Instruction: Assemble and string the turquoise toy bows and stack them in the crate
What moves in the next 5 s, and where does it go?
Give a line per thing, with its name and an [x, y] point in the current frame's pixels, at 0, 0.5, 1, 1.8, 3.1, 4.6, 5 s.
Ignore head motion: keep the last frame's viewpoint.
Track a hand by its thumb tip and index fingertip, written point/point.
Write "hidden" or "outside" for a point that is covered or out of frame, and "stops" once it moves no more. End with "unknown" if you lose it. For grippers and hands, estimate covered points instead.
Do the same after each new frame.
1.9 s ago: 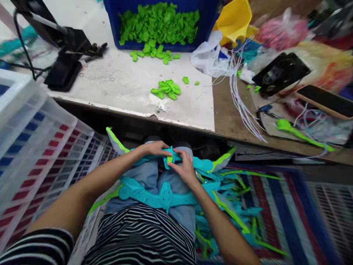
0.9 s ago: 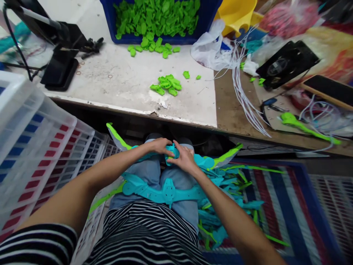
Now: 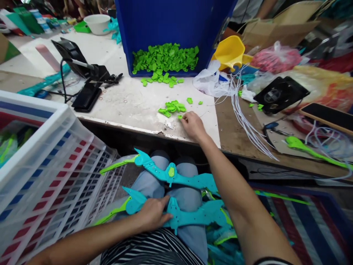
turquoise toy bow with green tips: [173, 213] [171, 206] [170, 207] [170, 205] [171, 207] [168, 204] [167, 204]
small green plastic insert: [180, 117] [200, 135] [171, 208] [170, 208] hidden hidden hidden
small green plastic insert: hidden hidden hidden hidden [205, 133] [168, 211] [166, 213]
left hand: [171, 214]/[170, 196] [169, 204]/[170, 189] [173, 198]/[172, 199] [174, 204]/[171, 201] [173, 208]/[167, 204] [171, 205]/[166, 203] [169, 210]/[169, 200]
right hand: [183, 119]/[180, 119] [198, 131]/[197, 126] [170, 214]/[166, 207] [167, 210]/[172, 190] [204, 127]/[203, 126] [168, 213]/[167, 207] [164, 212]/[169, 188]

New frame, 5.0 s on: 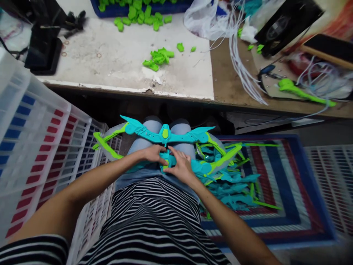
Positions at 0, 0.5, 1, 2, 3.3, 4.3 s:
turquoise toy bow with green tips: [165, 162] [157, 157] [157, 158] [152, 158] [154, 159] [156, 165]
white bowstring: hidden hidden hidden [256, 136] [170, 184] hidden
white bowstring: hidden hidden hidden [261, 118] [251, 125] [235, 158]
left hand: [168, 165]/[167, 158] [150, 163]/[164, 160] [159, 164]/[167, 156] [217, 184]/[219, 185] unknown
right hand: [164, 168]/[166, 148] [244, 107]/[238, 107] [256, 89]/[254, 89] [247, 190]/[242, 189] [238, 192]/[235, 194] [241, 169]/[237, 171]

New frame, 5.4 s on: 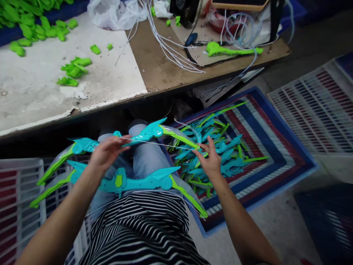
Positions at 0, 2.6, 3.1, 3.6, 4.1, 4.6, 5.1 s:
turquoise toy bow with green tips: [119, 141] hidden [115, 146] [107, 151] [103, 148] [113, 148] [113, 147]
white bowstring: [160, 144] [87, 156] [79, 160] [75, 165] [75, 153] [73, 156] [64, 160]
left hand: [121, 140]/[123, 144] [20, 143]/[29, 143] [6, 141]/[20, 142] [15, 147]/[25, 148] outside/[18, 136] outside outside

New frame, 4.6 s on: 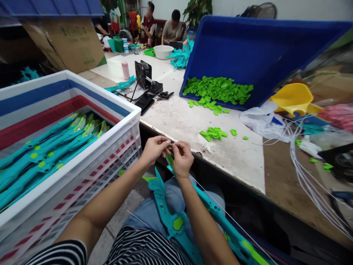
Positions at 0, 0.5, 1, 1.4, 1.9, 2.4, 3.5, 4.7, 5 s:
turquoise toy bow with green tips: [215, 211] [215, 211] [216, 212] [217, 224] [203, 216] stops
turquoise toy bow with green tips: [176, 225] [176, 225] [176, 225] [176, 225] [176, 239] [174, 235] [181, 243] [177, 248] [171, 237]
white bowstring: [138, 219] [138, 219] [138, 219] [138, 219] [133, 221] [134, 217] [141, 240] [149, 233] [145, 233]
white bowstring: [226, 213] [227, 215] [223, 211] [214, 220] [170, 196] [170, 196] hidden hidden hidden
left hand: [171, 141]/[171, 142] [171, 142]/[167, 145] [170, 147]/[171, 147] [169, 154]/[171, 155] [127, 201]/[125, 209] [143, 209]/[135, 219] [137, 179]/[136, 181] [141, 175]/[141, 171] [143, 174]/[141, 171]
right hand: [173, 144]/[172, 145] [170, 146]/[167, 140] [174, 145]/[172, 147] [174, 152]/[171, 154] [138, 182]/[133, 177] [140, 184]/[135, 173] [145, 197]/[147, 186] [147, 181]/[146, 171] [141, 171]/[141, 174]

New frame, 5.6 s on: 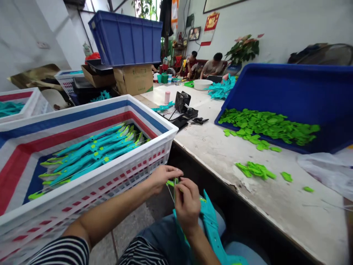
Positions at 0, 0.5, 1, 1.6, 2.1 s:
turquoise toy bow with green tips: [185, 237] [194, 260] outside outside outside
white bowstring: [172, 196] [196, 264] [197, 264] [188, 258] outside
left hand: [182, 174]/[182, 177] [181, 176]/[176, 178] [179, 176]/[176, 179] [176, 189]/[176, 190] [172, 194]/[174, 198]
right hand: [179, 185]/[175, 183] [180, 179]/[177, 179] [178, 178]/[174, 175] [175, 185]/[174, 186] [176, 192]/[175, 197]

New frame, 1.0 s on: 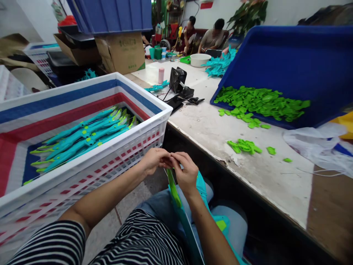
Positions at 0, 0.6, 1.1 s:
turquoise toy bow with green tips: [189, 232] [184, 235] [190, 244]
white bowstring: [189, 225] [181, 221] [175, 230]
left hand: [174, 155]/[171, 158] [171, 167]/[171, 168] [167, 171]/[169, 175]
right hand: [173, 157]/[169, 155] [170, 163]/[170, 164] [171, 169]/[170, 174]

